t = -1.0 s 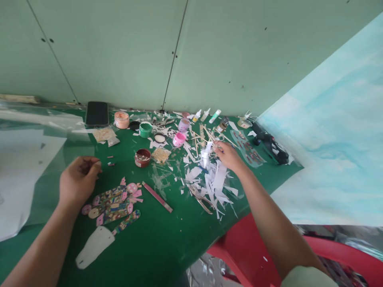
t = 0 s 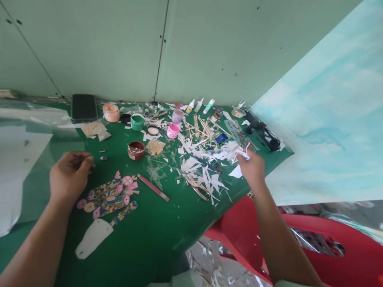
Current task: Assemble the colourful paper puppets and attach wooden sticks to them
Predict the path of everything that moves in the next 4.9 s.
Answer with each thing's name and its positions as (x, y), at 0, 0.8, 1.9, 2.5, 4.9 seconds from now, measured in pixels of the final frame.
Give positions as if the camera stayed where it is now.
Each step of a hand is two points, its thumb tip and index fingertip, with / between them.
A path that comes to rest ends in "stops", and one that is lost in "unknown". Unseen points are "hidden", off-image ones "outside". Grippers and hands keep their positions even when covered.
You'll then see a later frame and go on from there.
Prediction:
clear plastic sheet: (42, 151) (42, 151) (42, 151) (42, 151) outside
wide white paper offcut: (239, 164) (210, 167) (165, 262) (165, 262) hidden
left hand: (95, 158)/(91, 157) (68, 157)/(57, 156) (104, 186)/(116, 174) (108, 185)/(119, 171) unknown
right hand: (237, 154)/(237, 150) (205, 166)/(200, 156) (105, 196)/(114, 191) (108, 194)/(115, 185) (130, 218)/(128, 215)

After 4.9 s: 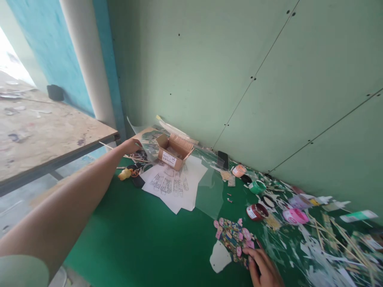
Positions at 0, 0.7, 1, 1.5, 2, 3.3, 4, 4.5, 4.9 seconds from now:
small open cardboard box: (174, 151) (174, 151) (174, 151) (177, 152) (207, 139) (188, 163) (193, 159) (204, 158) (208, 158)
white paper sheets with drawings: (174, 183) (174, 183) (174, 183) (174, 183) (174, 183) (175, 187) (178, 171) (189, 169) (192, 168)
clear plastic sheet: (186, 170) (188, 173) (189, 174) (182, 168) (186, 165) (187, 166) (186, 165) (170, 141) (169, 138)

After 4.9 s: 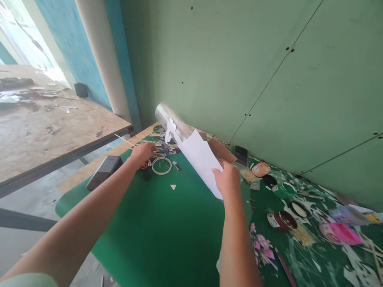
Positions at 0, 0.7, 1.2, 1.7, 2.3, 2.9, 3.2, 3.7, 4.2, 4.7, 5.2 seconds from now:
small open cardboard box: (220, 151) (240, 149) (250, 151) (248, 151) (248, 152) (251, 151) (252, 154) (259, 154) (260, 154) (291, 164) (292, 167)
white paper sheets with drawings: (202, 162) (216, 159) (221, 157) (219, 156) (219, 157) (221, 157) (220, 157) (227, 157) (227, 154) (245, 162) (245, 162)
clear plastic sheet: (180, 129) (188, 123) (186, 122) (185, 123) (184, 123) (186, 123) (185, 123) (191, 120) (192, 118) (197, 126) (193, 124)
left hand: (153, 152)/(156, 152) (156, 152)/(155, 153) (156, 152)/(156, 151) (160, 153)/(160, 152) (158, 153)/(159, 153) (161, 148)/(166, 146) (158, 149)/(160, 152) (166, 141)/(167, 140) (182, 142)/(181, 140) (178, 146)/(179, 142) (172, 144)/(174, 143)
right hand: (215, 169)/(212, 159) (232, 168)/(231, 160) (238, 168)/(238, 161) (237, 169)/(236, 161) (237, 169)/(237, 162) (240, 169)/(239, 162) (239, 169)/(240, 163) (245, 169)/(246, 162) (247, 169)/(246, 162) (267, 175)/(271, 171) (267, 175)/(272, 171)

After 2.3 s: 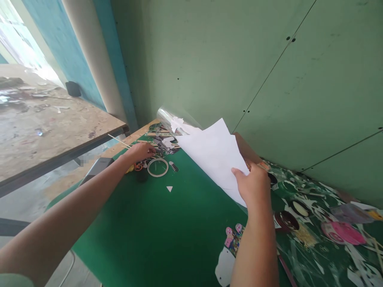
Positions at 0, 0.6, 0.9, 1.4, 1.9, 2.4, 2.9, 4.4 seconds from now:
small open cardboard box: (247, 150) (249, 150) (250, 152) (257, 152) (258, 151) (291, 161) (291, 165) (302, 173)
white paper sheets with drawings: (215, 157) (217, 157) (217, 157) (224, 157) (223, 155) (243, 162) (243, 163) (250, 168)
clear plastic sheet: (179, 122) (180, 122) (180, 122) (186, 119) (186, 117) (192, 125) (188, 123) (201, 114)
left hand: (153, 154)/(154, 153) (156, 148)/(161, 146) (153, 149)/(156, 152) (161, 141)/(163, 140) (178, 141)/(178, 139) (174, 146)/(175, 142) (168, 144)/(170, 143) (197, 143)/(195, 140)
right hand: (235, 169)/(235, 162) (237, 169)/(237, 162) (237, 169)/(237, 162) (243, 169)/(244, 162) (245, 169)/(244, 161) (266, 175)/(270, 170) (266, 175)/(271, 170) (274, 179)/(279, 178)

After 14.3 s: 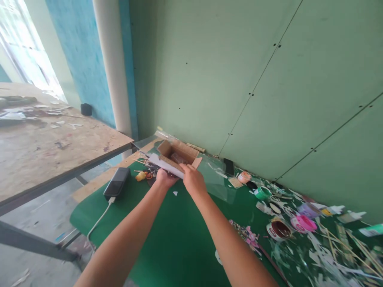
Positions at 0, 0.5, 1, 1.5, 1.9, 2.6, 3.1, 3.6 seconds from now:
small open cardboard box: (180, 155) (189, 158) stops
white paper sheets with drawings: (166, 166) (171, 162) (165, 178) stops
left hand: (173, 160)/(176, 161) (171, 171)/(170, 170) (184, 218)/(186, 224) (218, 224)/(222, 211) (224, 233)/(235, 230) (228, 230)/(234, 230) (245, 244)/(241, 246) (252, 226)/(257, 221)
right hand: (188, 172)/(180, 165) (186, 180)/(185, 166) (274, 241)/(266, 231) (285, 254)/(276, 243) (289, 254)/(278, 242) (265, 251)/(263, 254) (249, 249)/(251, 239) (270, 221)/(262, 217)

